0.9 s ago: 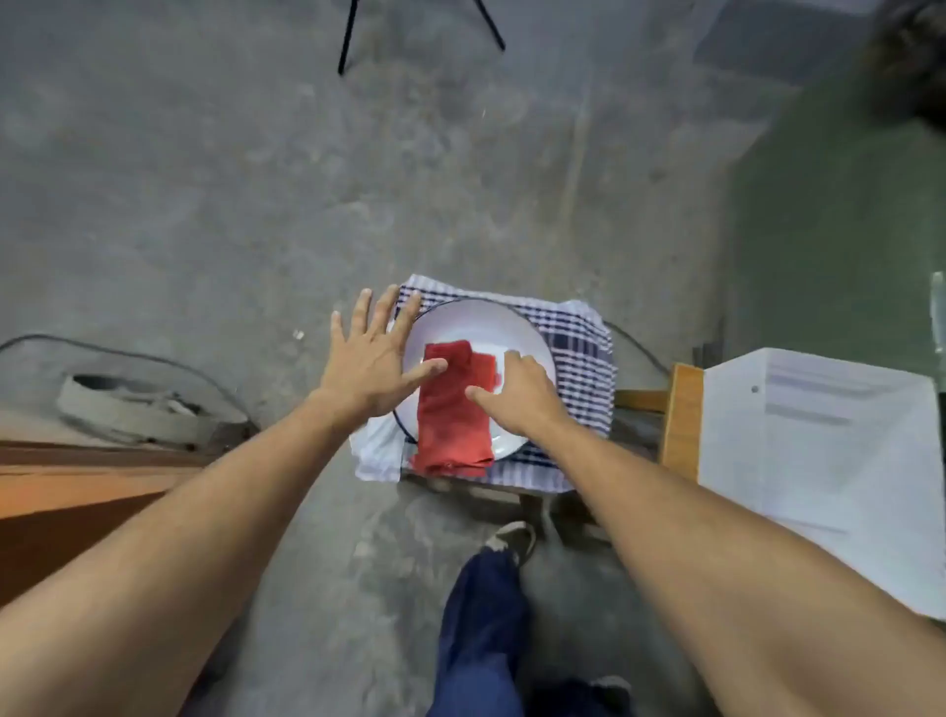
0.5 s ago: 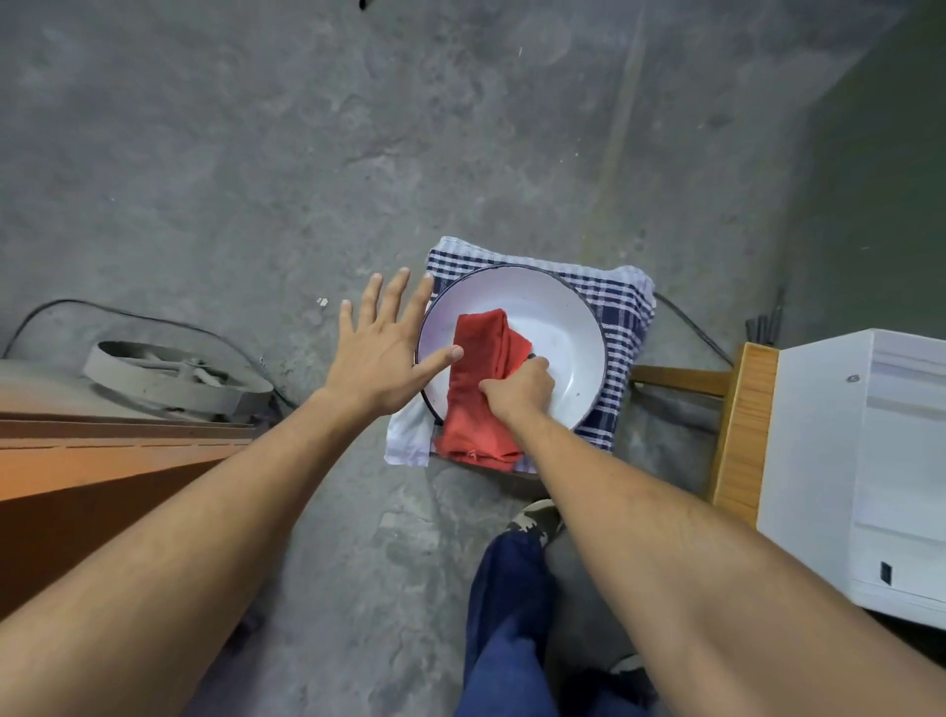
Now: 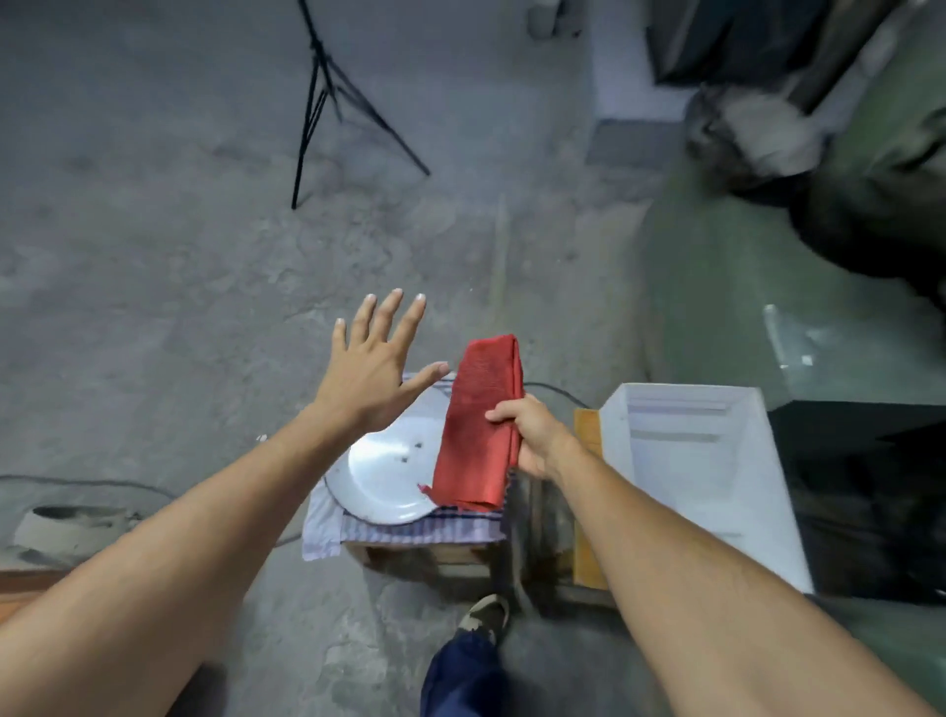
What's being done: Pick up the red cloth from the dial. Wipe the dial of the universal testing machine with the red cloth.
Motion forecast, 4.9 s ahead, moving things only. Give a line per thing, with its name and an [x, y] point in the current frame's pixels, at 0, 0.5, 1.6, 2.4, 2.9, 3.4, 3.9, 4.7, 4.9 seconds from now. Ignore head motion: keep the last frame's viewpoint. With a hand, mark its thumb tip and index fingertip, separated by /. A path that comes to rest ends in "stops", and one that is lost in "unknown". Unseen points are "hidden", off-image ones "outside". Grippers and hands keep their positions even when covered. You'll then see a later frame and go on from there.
red cloth: [477, 424] outside hidden hidden hidden hidden hidden hidden hidden
left hand: [445, 360]/[418, 293] outside unknown
right hand: [488, 425]/[472, 406] outside unknown

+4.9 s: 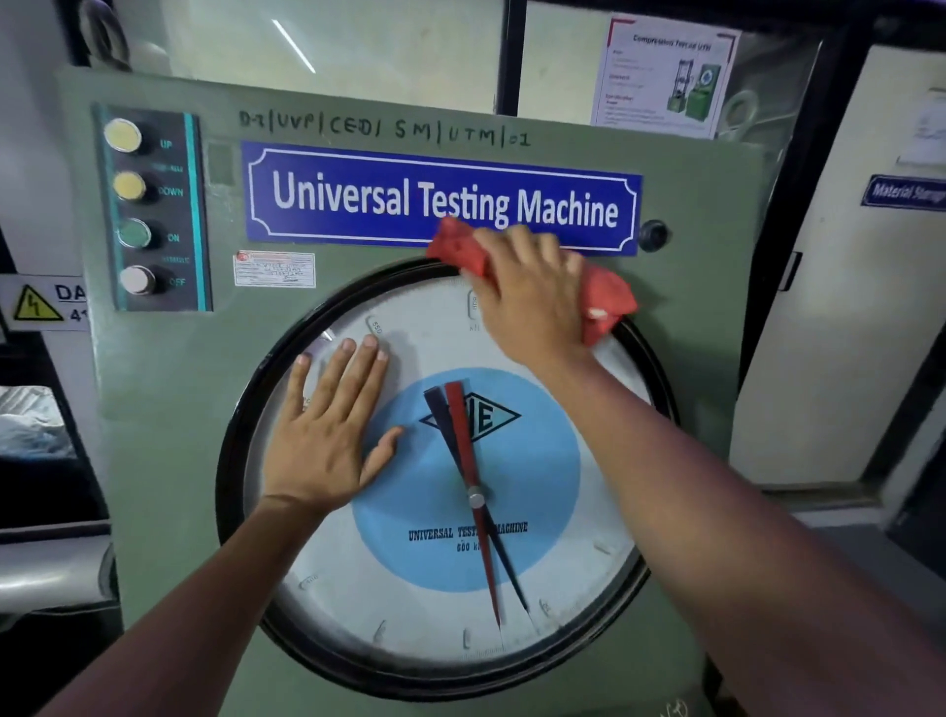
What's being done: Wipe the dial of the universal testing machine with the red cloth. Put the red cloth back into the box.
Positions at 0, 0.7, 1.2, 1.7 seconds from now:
red cloth: [532, 278] [627, 454] outside hidden
left hand: [393, 421]/[373, 349] [396, 436]/[376, 358] outside unknown
right hand: [471, 271]/[487, 235] [711, 396]/[654, 393] outside unknown

